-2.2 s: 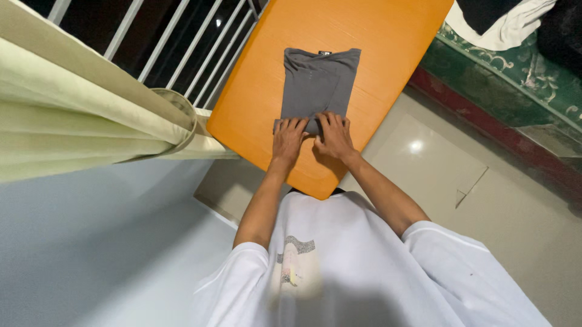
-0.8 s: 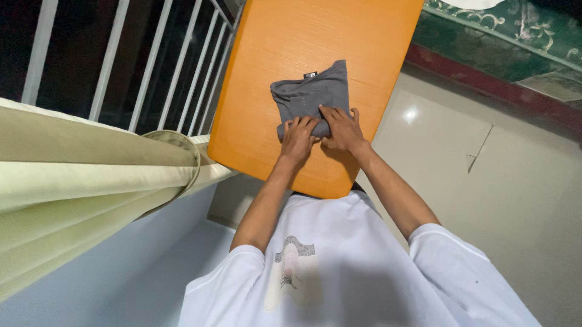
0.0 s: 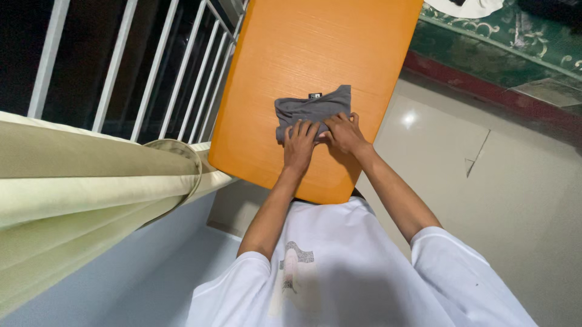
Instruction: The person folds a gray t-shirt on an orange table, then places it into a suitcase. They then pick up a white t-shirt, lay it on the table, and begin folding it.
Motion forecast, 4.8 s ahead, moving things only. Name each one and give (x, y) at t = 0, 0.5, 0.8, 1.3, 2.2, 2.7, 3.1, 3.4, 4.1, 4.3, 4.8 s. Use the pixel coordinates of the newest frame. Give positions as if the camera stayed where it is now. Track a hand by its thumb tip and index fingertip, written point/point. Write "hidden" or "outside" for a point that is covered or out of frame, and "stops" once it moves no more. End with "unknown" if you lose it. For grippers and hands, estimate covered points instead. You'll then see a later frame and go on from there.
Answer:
gray t-shirt: (313, 114) (315, 121) (315, 128) (316, 130) (342, 142) (397, 150) (462, 144) (498, 134) (565, 60) outside outside
left hand: (320, 144)/(318, 123) (320, 136)/(316, 114) (312, 139)/(316, 118) (319, 147)/(316, 119) (351, 144)/(341, 140) (397, 149)/(388, 143) (448, 139)/(430, 136) (483, 108)/(455, 102) (548, 36)/(535, 47) (575, 16)/(556, 27) outside
right hand: (321, 135)/(323, 121) (322, 135)/(322, 119) (321, 135)/(321, 118) (325, 140)/(322, 120) (362, 144)/(373, 131) (438, 144)/(427, 140) (503, 142)/(492, 141) (539, 135)/(528, 134) outside outside outside

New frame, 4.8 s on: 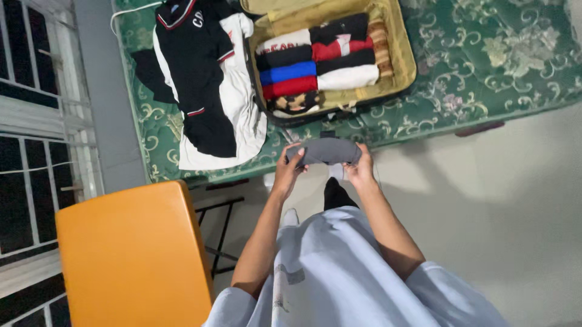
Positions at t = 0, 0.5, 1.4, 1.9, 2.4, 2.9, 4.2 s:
gray t-shirt: (325, 152) (349, 91) (348, 102) (347, 99) (346, 90) stops
left hand: (298, 147)/(298, 142) (322, 88)/(324, 91) (323, 96)/(326, 101) (319, 93)/(322, 99) (327, 89)/(323, 90) (333, 90)/(328, 95) (275, 110)/(270, 101)
right hand: (358, 142)/(350, 142) (377, 78)/(373, 77) (365, 90)/(364, 92) (364, 86)/(364, 88) (367, 84)/(367, 81) (362, 85)/(364, 88) (275, 106)/(272, 103)

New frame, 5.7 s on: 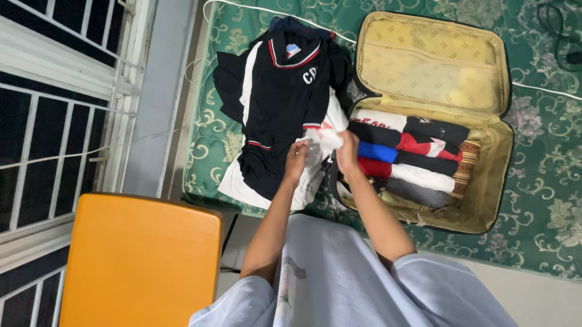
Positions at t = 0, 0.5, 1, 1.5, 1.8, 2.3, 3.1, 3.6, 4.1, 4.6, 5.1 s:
white t-shirt with red print: (322, 144) (325, 164) (327, 142) (322, 148) (328, 144) (405, 126) (342, 172) (334, 186) (298, 217) (193, 259) (119, 305)
black shirt with red-and-white striped trim: (284, 100) (291, 110) (295, 93) (292, 108) (300, 98) (310, 102) (296, 125) stops
left hand: (307, 144)/(307, 144) (309, 127)/(294, 135) (291, 113)/(290, 116) (304, 137)/(296, 125) (300, 127)/(286, 116) (297, 123)/(286, 110) (333, 164)/(335, 164) (354, 226)/(353, 216) (300, 294)/(270, 286) (229, 315)/(200, 295) outside
right hand: (343, 134)/(338, 134) (350, 175)/(343, 174) (379, 156)/(398, 150) (342, 142)/(350, 142) (369, 129)/(365, 127) (495, 116)/(501, 103) (371, 169)/(372, 164) (358, 232)/(349, 202) (355, 254)/(308, 242) (203, 310)/(159, 317) outside/(81, 325)

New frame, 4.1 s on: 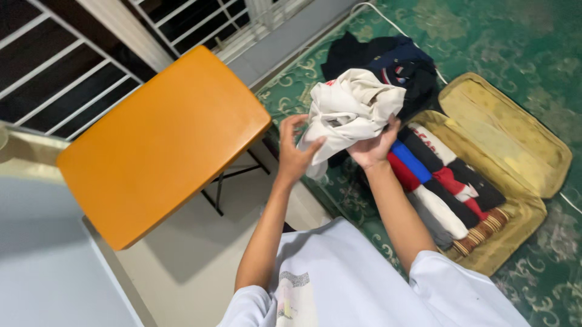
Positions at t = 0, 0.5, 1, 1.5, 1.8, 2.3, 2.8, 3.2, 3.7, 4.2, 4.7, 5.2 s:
white t-shirt with red print: (350, 111) (238, 103) (152, 103) (188, 145) (185, 144) (176, 113) (196, 123) (199, 124) (197, 126) (190, 115) (189, 127) (190, 123)
left hand: (322, 143)/(308, 120) (243, 156)/(235, 129) (143, 137)/(122, 134) (173, 158)/(164, 161) (166, 139)/(159, 145) (173, 156)/(165, 170) (184, 151)/(177, 146) (189, 133)/(177, 120) (174, 105)/(174, 101) (159, 93)/(131, 86) (144, 172)/(132, 169) (141, 174)/(127, 178)
right hand: (393, 114)/(364, 94) (266, 87)/(235, 75) (176, 76)/(163, 76) (216, 127)/(229, 109) (203, 134)/(207, 121) (232, 89)/(234, 92) (252, 114)/(270, 96) (225, 141)/(222, 113) (225, 147)/(228, 113) (225, 149)/(228, 116) (215, 124)/(211, 101) (209, 122)/(208, 95)

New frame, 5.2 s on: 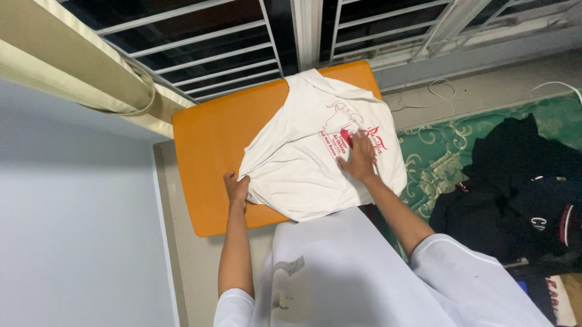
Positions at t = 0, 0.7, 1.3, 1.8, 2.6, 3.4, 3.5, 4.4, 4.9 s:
white t-shirt with red print: (318, 150) (314, 154) (303, 151) (297, 150) (285, 142) (283, 141) (285, 140) (290, 127) (289, 143)
left hand: (248, 176)/(231, 171) (232, 163)/(235, 159) (239, 170)/(208, 171) (223, 207)/(216, 199) (246, 170)/(226, 156) (258, 181)/(239, 168) (258, 177)/(239, 163) (253, 163)/(234, 151) (229, 214)/(216, 203)
right hand: (339, 160)/(354, 133) (321, 188)/(330, 153) (294, 187)/(298, 161) (264, 171)/(267, 152) (248, 134)/(255, 114) (329, 164)/(347, 149) (333, 160)/(349, 144) (338, 139)/(350, 123) (349, 178)/(366, 161)

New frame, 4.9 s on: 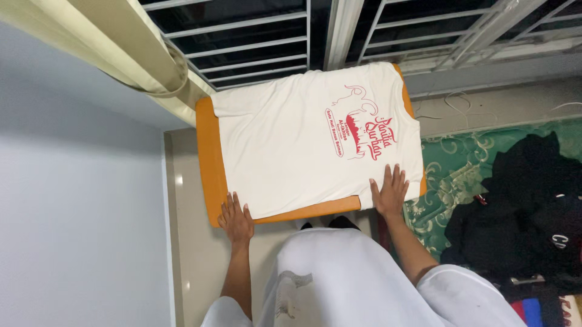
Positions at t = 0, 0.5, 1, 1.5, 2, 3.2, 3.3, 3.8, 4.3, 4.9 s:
white t-shirt with red print: (314, 141) (310, 143) (307, 131) (308, 116) (307, 115) (302, 147) (303, 147) (303, 150) (301, 146) (307, 138)
left hand: (246, 207)/(234, 195) (273, 189)/(259, 175) (268, 165)/(254, 149) (264, 145)/(252, 129) (264, 141)/(251, 126) (264, 194)/(249, 180) (265, 193)/(251, 179) (270, 188)/(258, 176) (348, 167)/(348, 146) (385, 143)/(383, 121)
right hand: (371, 181)/(390, 165) (364, 183)/(386, 168) (360, 164)/(382, 150) (354, 143)/(376, 129) (352, 141)/(373, 126) (361, 189)/(386, 176) (360, 187)/(385, 174) (366, 187)/(382, 177) (372, 162)/(384, 142) (389, 153)/(406, 135)

